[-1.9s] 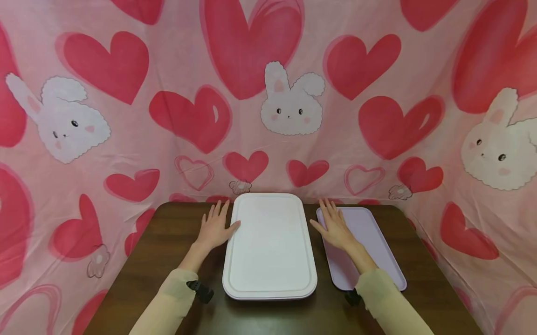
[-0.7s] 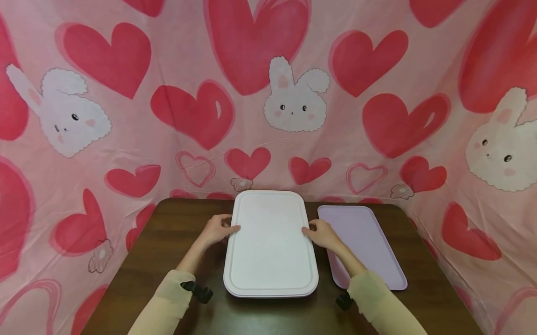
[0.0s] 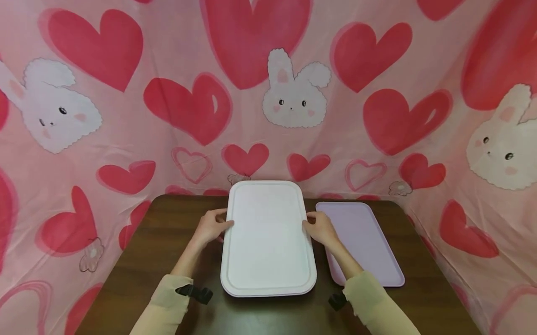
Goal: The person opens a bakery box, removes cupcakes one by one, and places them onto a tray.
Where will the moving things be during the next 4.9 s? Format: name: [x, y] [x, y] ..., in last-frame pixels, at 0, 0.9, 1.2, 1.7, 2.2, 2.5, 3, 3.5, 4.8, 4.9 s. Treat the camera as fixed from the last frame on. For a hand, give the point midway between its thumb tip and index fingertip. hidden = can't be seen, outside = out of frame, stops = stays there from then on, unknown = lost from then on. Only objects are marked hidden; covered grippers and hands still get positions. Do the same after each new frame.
white box lid: [268, 236] [252, 238] [242, 240] [228, 242] [210, 244] [197, 245] [185, 246] [175, 241] [180, 250] [180, 250]
left hand: [231, 218] [209, 223] [198, 223] [185, 226] [168, 229] [158, 230] [145, 233] [135, 229] [157, 242] [157, 242]
right hand: [306, 221] [292, 216] [282, 217] [267, 219] [249, 220] [237, 221] [224, 223] [209, 224] [206, 246] [207, 245]

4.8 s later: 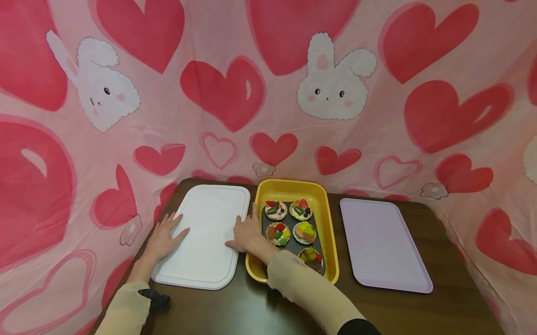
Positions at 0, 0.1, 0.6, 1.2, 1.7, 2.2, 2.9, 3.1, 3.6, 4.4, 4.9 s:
cream cupcake with strawberry and dark berries: [300, 209] [300, 209] [300, 209] [300, 209] [300, 209] [300, 209] [300, 209] [300, 209] [300, 209] [302, 204] [306, 199]
left hand: [182, 225] [182, 225] [185, 225] [202, 225] [222, 227] [239, 236] [261, 251] [262, 253] stops
right hand: [229, 233] [230, 232] [234, 221] [235, 214] [252, 205] [282, 200] [301, 206] [301, 211] [300, 215] [298, 207] [305, 202]

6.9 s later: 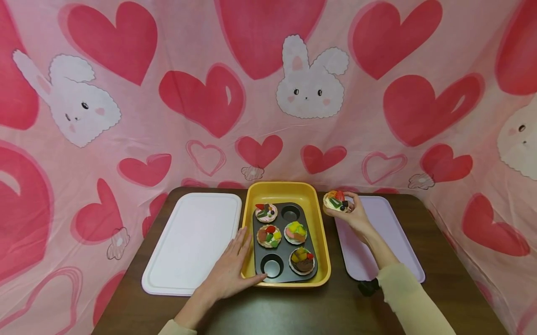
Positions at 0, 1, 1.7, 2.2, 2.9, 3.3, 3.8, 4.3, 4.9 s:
cream cupcake with strawberry and dark berries: [337, 202] [361, 209] [376, 209] [381, 207] [380, 204] [378, 202] stops
right hand: [337, 202] [361, 210] [377, 209] [383, 207] [384, 206] [381, 204] [376, 203] [377, 204] [382, 203]

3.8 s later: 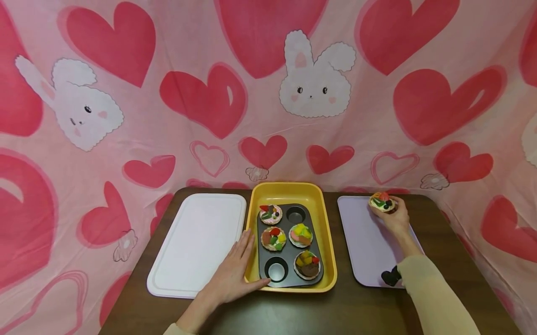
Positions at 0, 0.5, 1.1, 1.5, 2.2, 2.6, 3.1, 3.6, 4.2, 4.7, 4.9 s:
right hand: [385, 204] [386, 205] [391, 205] [387, 206] [354, 215] [330, 224] [311, 231] [300, 234] [295, 238] stops

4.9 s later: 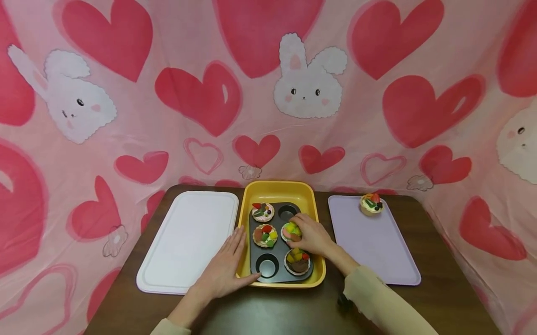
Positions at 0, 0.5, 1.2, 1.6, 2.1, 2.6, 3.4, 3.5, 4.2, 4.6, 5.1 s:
pink cupcake with yellow and green fruit: [291, 233] [294, 231] [296, 226] [297, 224] [298, 222] [314, 212] [325, 211] [326, 210] [342, 208] [345, 207] [346, 205]
right hand: [288, 235] [290, 234] [292, 228] [294, 227] [294, 224] [310, 212] [324, 213] [325, 213] [343, 211] stops

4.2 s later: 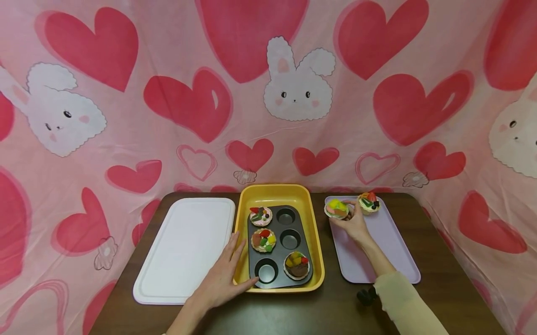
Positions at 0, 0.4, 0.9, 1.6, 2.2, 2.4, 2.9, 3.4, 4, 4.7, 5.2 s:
right hand: [339, 212] [341, 208] [340, 207] [338, 205] [339, 205] [340, 205] [341, 200] [331, 213] [311, 238] [291, 258] [283, 268]

